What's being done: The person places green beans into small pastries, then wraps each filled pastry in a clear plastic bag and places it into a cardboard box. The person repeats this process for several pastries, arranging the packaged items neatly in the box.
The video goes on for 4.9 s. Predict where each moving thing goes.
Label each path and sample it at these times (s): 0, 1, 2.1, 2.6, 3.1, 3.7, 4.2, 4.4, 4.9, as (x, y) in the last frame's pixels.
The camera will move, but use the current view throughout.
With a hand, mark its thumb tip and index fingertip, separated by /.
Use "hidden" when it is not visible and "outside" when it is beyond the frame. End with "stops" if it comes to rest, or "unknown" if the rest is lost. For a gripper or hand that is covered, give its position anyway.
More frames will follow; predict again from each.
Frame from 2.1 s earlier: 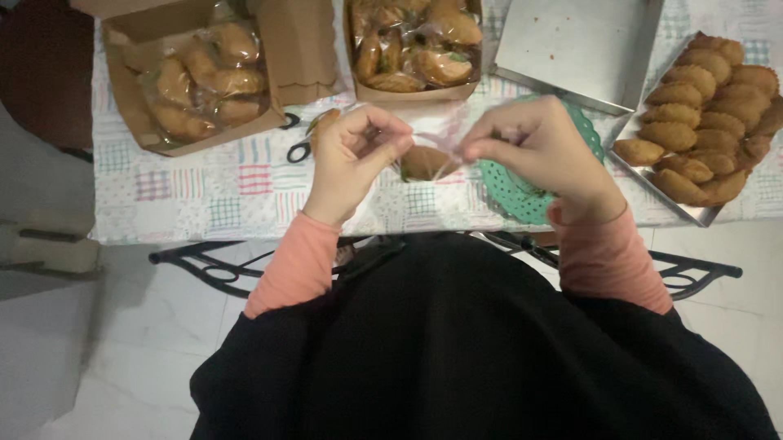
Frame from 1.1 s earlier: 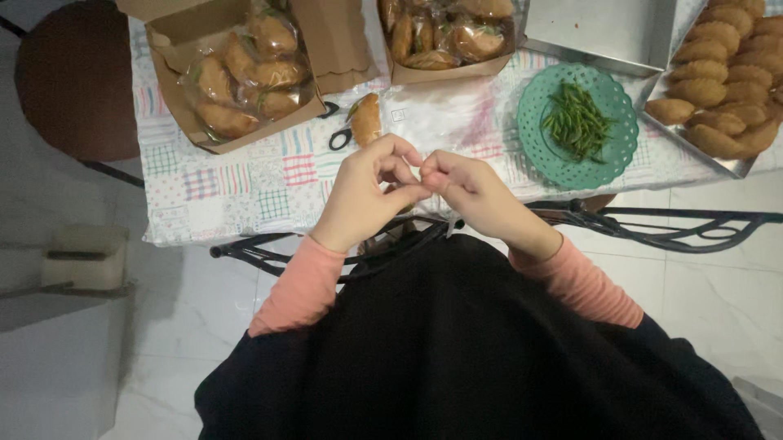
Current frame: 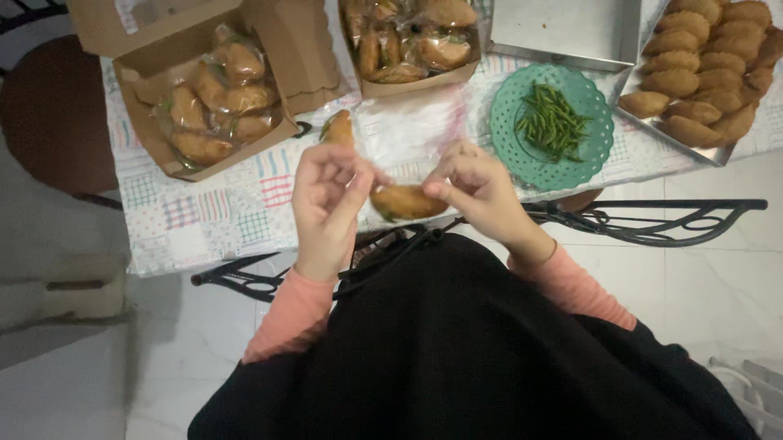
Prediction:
square metal baking pan: (565, 22) (565, 22) outside outside (316, 120) (158, 211) (62, 179) (55, 150) (67, 92)
plastic-wrapped pastry: (407, 203) (489, 216) (342, 84) (320, 44) stops
left hand: (368, 178)/(352, 155) (447, 193)/(440, 176) (334, 63)/(294, 39) (454, 64)/(419, 39) (265, 219)/(227, 189) (140, 302)/(93, 302) (56, 256)/(28, 261) (41, 226)/(20, 227) (49, 159)/(22, 157)
right hand: (423, 192)/(430, 191) (503, 193)/(491, 192) (607, 31)/(597, 35) (693, 82)/(698, 76) (436, 175)/(430, 162) (116, 216)/(67, 194) (14, 187)/outside (27, 175)/outside (6, 110)/outside

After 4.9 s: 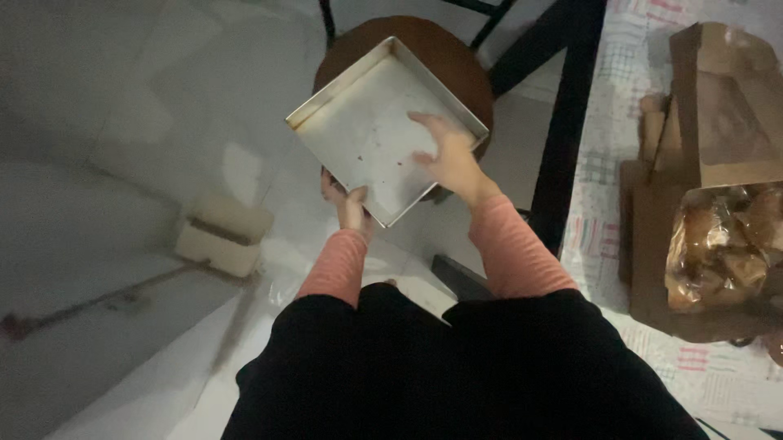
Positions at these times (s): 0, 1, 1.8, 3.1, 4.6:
square metal baking pan: (385, 132) (412, 128) stops
left hand: (365, 194)/(329, 168) (438, 145)/(429, 107) outside (782, 266)/outside outside
right hand: (416, 162)/(412, 123) (457, 105)/(409, 97) outside/(732, 426) outside outside

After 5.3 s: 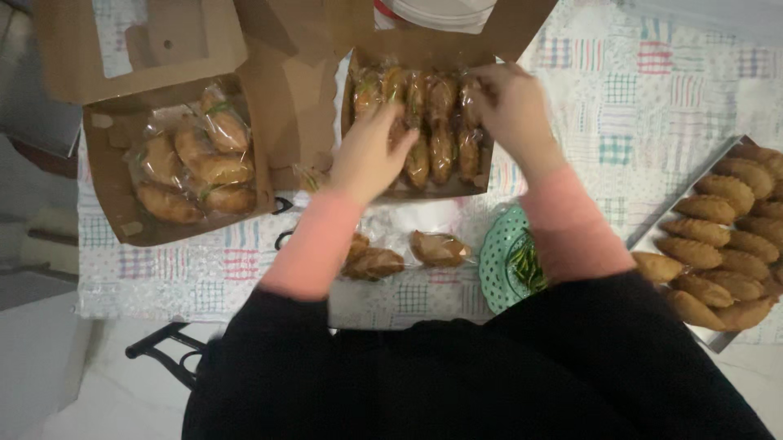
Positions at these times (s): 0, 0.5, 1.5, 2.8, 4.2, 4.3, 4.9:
plastic-wrapped pastry: (475, 100) (538, 136) (538, 136) (525, 140) (389, 92) stops
left hand: (411, 137)/(395, 114) (423, 110)/(413, 73) (457, 134)/(433, 91) (394, 123)/(372, 100) (409, 124)/(380, 96) (407, 135)/(378, 106) (416, 172)/(397, 119)
right hand: (479, 99)/(480, 82) (473, 87)/(469, 69) (400, 87)/(400, 61) (509, 143)/(518, 105) (371, 83)/(378, 47) (405, 65)/(411, 36) (454, 166)/(455, 122)

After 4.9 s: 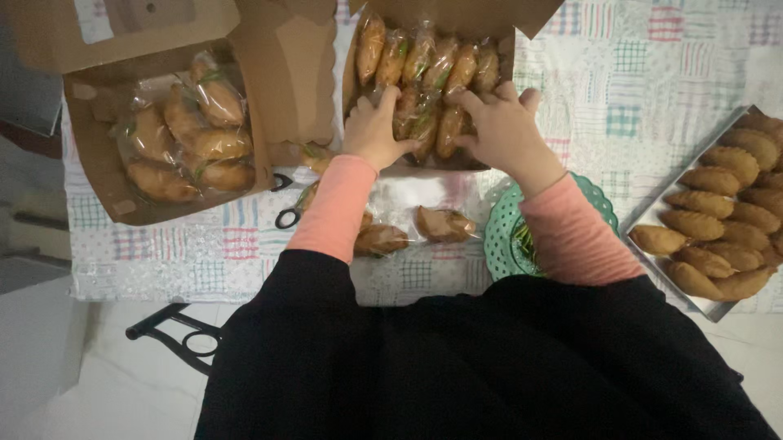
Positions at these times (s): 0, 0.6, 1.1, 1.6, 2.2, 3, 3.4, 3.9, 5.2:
plastic-wrapped pastry: (445, 224) (445, 224) (445, 224) (445, 224) (445, 224) (442, 200) (449, 137) (444, 117) (368, 111)
left hand: (416, 147)/(395, 91) (421, 148)/(394, 94) (403, 152)/(393, 88) (388, 127)/(370, 83) (390, 128)/(386, 92) (389, 132)/(375, 102) (404, 146)/(372, 109) (398, 145)/(378, 106) (371, 123)/(346, 80)
right hand: (456, 141)/(457, 94) (439, 145)/(446, 99) (431, 143)/(432, 106) (411, 138)/(404, 99) (416, 144)/(405, 114) (442, 221)/(417, 195) (467, 158)/(431, 131) (462, 140)/(442, 92) (373, 92)/(355, 66)

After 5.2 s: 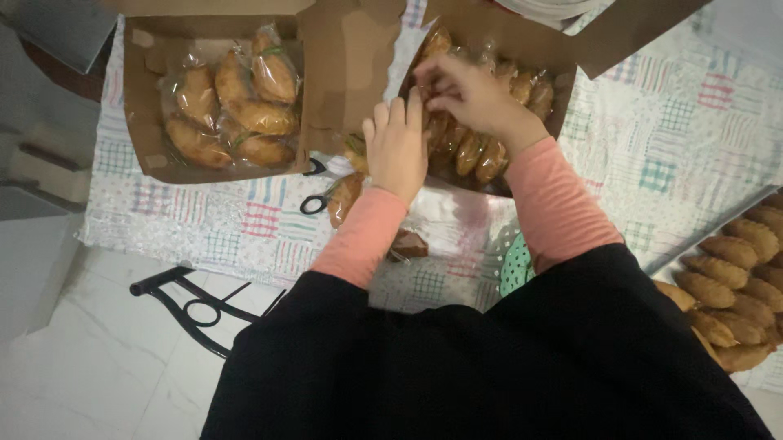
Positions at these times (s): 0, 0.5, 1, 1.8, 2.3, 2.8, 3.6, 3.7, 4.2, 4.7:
cardboard box full of wrapped pastries: (487, 110) (487, 110) (487, 110) (487, 110) (487, 110) (487, 110) (487, 110) (487, 110) (485, 119) (516, 115)
plastic-wrapped pastry: (431, 122) hidden hidden (430, 138) stops
left hand: (427, 133)/(415, 86) (421, 130)/(425, 87) (432, 141)/(429, 91) (359, 232)/(351, 204) (379, 255)/(373, 228) (360, 284)/(351, 257) (290, 281)/(283, 257) (300, 244)/(295, 218) (414, 85)/(412, 89) (439, 93)/(437, 94)
right hand: (437, 103)/(427, 74) (437, 140)/(445, 112) (541, 112)/(542, 99) (572, 147)/(584, 121) outside (734, 295)/(734, 278) (597, 262)/(602, 239) (611, 251)/(608, 229) (557, 155)/(568, 134) (589, 150)/(600, 129)

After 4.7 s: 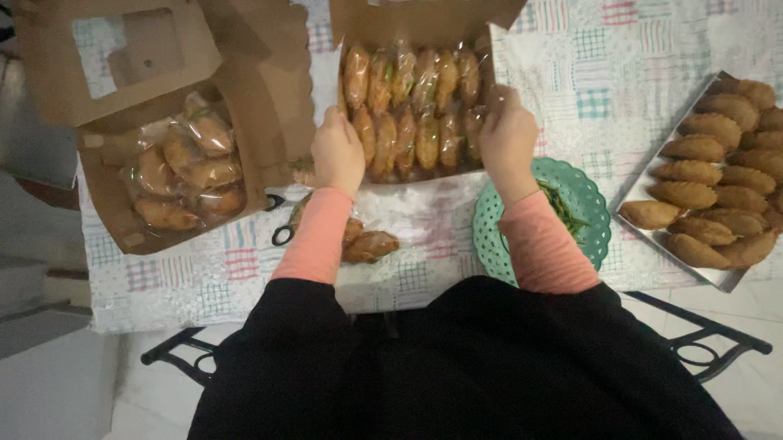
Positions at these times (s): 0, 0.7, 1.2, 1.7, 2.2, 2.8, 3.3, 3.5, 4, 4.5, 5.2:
cardboard box full of wrapped pastries: (418, 110) (524, 60) (538, 68) stops
flat brown cardboard sheet: (267, 92) (267, 92) (267, 92) (267, 92) (267, 92) (267, 92) (267, 92) (267, 92) (267, 92) (242, 103) (272, 110)
stack of clear plastic bags: (410, 213) (410, 213) (410, 213) (410, 213) (410, 213) (404, 196) (387, 157) (361, 162) (348, 176) stops
left hand: (345, 118)/(345, 120) (454, 58)/(455, 54) (435, 118)/(421, 81) (366, 269)/(351, 231) (326, 290)/(286, 253) (364, 167)/(356, 136) (389, 188)/(389, 169) (389, 203)/(389, 175) (312, 162)/(314, 140) (286, 148)/(295, 149) (307, 159)/(335, 137)
right hand: (497, 113)/(496, 93) (608, 59)/(604, 43) (585, 136)/(600, 119) (579, 125)/(586, 124) (589, 151)/(577, 148) (457, 149)/(457, 146) (402, 91)/(409, 72) (375, 131)/(381, 97) (340, 179)/(331, 144) (339, 182)/(319, 151) (348, 169)/(344, 127)

